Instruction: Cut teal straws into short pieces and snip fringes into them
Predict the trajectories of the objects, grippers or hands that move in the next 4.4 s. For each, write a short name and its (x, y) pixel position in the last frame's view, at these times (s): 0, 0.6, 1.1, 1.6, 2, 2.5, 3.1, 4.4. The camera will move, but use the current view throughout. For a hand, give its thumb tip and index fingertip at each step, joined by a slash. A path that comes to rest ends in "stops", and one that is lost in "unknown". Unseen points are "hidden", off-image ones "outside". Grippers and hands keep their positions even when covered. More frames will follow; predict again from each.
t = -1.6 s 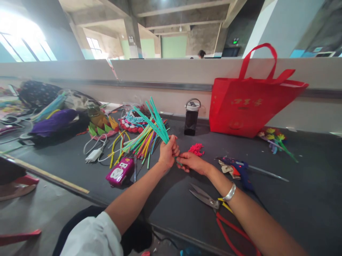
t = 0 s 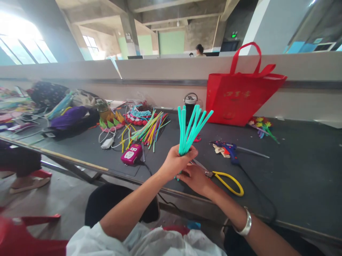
bundle of teal straws: (185, 144) (184, 146) (144, 146) (148, 171) (145, 175) (133, 220) (154, 236) (158, 200)
scissors with red and yellow handles: (213, 174) (213, 174) (213, 174) (213, 174) (213, 174) (213, 174) (210, 180) (199, 199)
left hand: (199, 152)/(195, 157) (198, 152)/(194, 156) (162, 143)/(163, 146) (132, 147)/(138, 152) (101, 146)/(104, 150) (179, 214)/(186, 209) (181, 199)/(180, 214) (185, 169)/(184, 180)
right hand: (179, 176)/(176, 177) (176, 176)/(175, 177) (177, 176)/(179, 180) (180, 189)/(188, 198) (187, 193)/(195, 203) (194, 220)/(190, 220) (205, 180)/(200, 177) (195, 200)/(194, 200)

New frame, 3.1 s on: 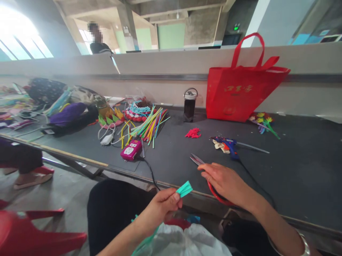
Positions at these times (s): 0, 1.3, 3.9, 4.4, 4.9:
bundle of teal straws: (154, 229) (157, 195) (164, 194) stops
scissors with red and yellow handles: (209, 175) (198, 187) (205, 183) stops
left hand: (180, 193)/(179, 208) (184, 165)/(183, 175) (199, 176)/(196, 187) (196, 173)/(194, 184) (199, 176)/(196, 188)
right hand: (204, 175)/(199, 172) (194, 194)/(193, 195) (200, 184)/(193, 189) (199, 182)/(198, 195) (202, 184)/(194, 190)

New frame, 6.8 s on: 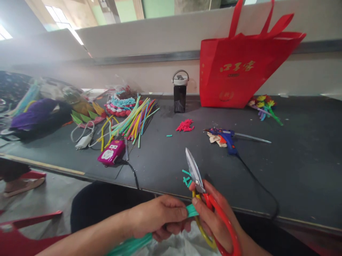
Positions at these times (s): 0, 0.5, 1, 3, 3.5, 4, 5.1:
bundle of teal straws: (145, 239) (140, 217) (142, 219) (147, 214) (148, 208) (147, 206) (144, 243)
scissors with red and yellow handles: (202, 192) (191, 205) hidden hidden hidden (194, 195) (198, 200)
left hand: (193, 211)/(188, 231) (172, 177)/(169, 188) (186, 183)/(181, 196) (189, 185)/(185, 199) (187, 179)/(184, 191) (185, 178)/(182, 190) (198, 213)/(192, 235)
right hand: (191, 196)/(191, 191) (186, 205)/(180, 203) unknown

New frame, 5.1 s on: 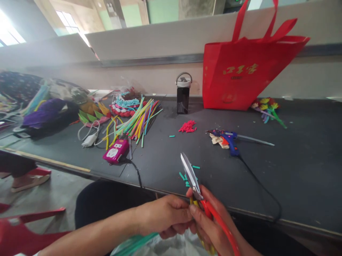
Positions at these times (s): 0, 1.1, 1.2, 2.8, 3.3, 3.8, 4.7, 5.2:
bundle of teal straws: (147, 238) (143, 213) (143, 215) (146, 210) (147, 207) (150, 201) (149, 201) (147, 212)
scissors with red and yellow handles: (200, 198) (195, 203) (193, 202) (193, 201) (194, 198) (196, 195) (205, 187) (210, 182)
left hand: (200, 211)/(193, 232) (176, 176)/(172, 189) (180, 180)/(176, 192) (184, 183)/(182, 193) (186, 184)/(184, 196) (185, 180)/(185, 190) (185, 179)/(185, 190) (178, 181)/(177, 194)
right hand: (191, 203)/(188, 196) (190, 204)/(185, 201) (188, 205)/(183, 201) (190, 204)/(185, 203) (191, 201)/(186, 201) (192, 194)/(185, 200) unknown

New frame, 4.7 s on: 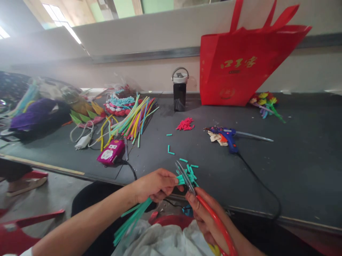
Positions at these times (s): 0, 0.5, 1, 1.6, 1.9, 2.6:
bundle of teal straws: (146, 205) (143, 217) (153, 248) (150, 216) (146, 207) (148, 214)
scissors with red and yellow handles: (203, 188) (209, 183) (204, 199) (207, 190) (191, 206) (192, 204)
left hand: (183, 180)/(183, 191) (176, 183)/(175, 196) (201, 211)/(199, 232) (182, 189)/(175, 202) (172, 174)/(169, 185) (182, 185)/(178, 196)

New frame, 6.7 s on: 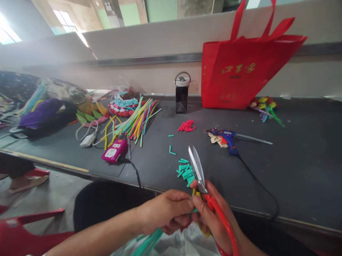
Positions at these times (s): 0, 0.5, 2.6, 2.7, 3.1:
bundle of teal straws: (159, 232) (160, 222) (154, 199) stops
scissors with red and yellow handles: (204, 192) (208, 187) (194, 197) stops
left hand: (198, 199)/(193, 217) (194, 203)/(190, 223) (183, 180)/(183, 190) stops
right hand: (195, 195)/(191, 188) (197, 191)/(195, 184) (189, 202)/(187, 201) (188, 199)/(187, 200) (189, 196)/(185, 199)

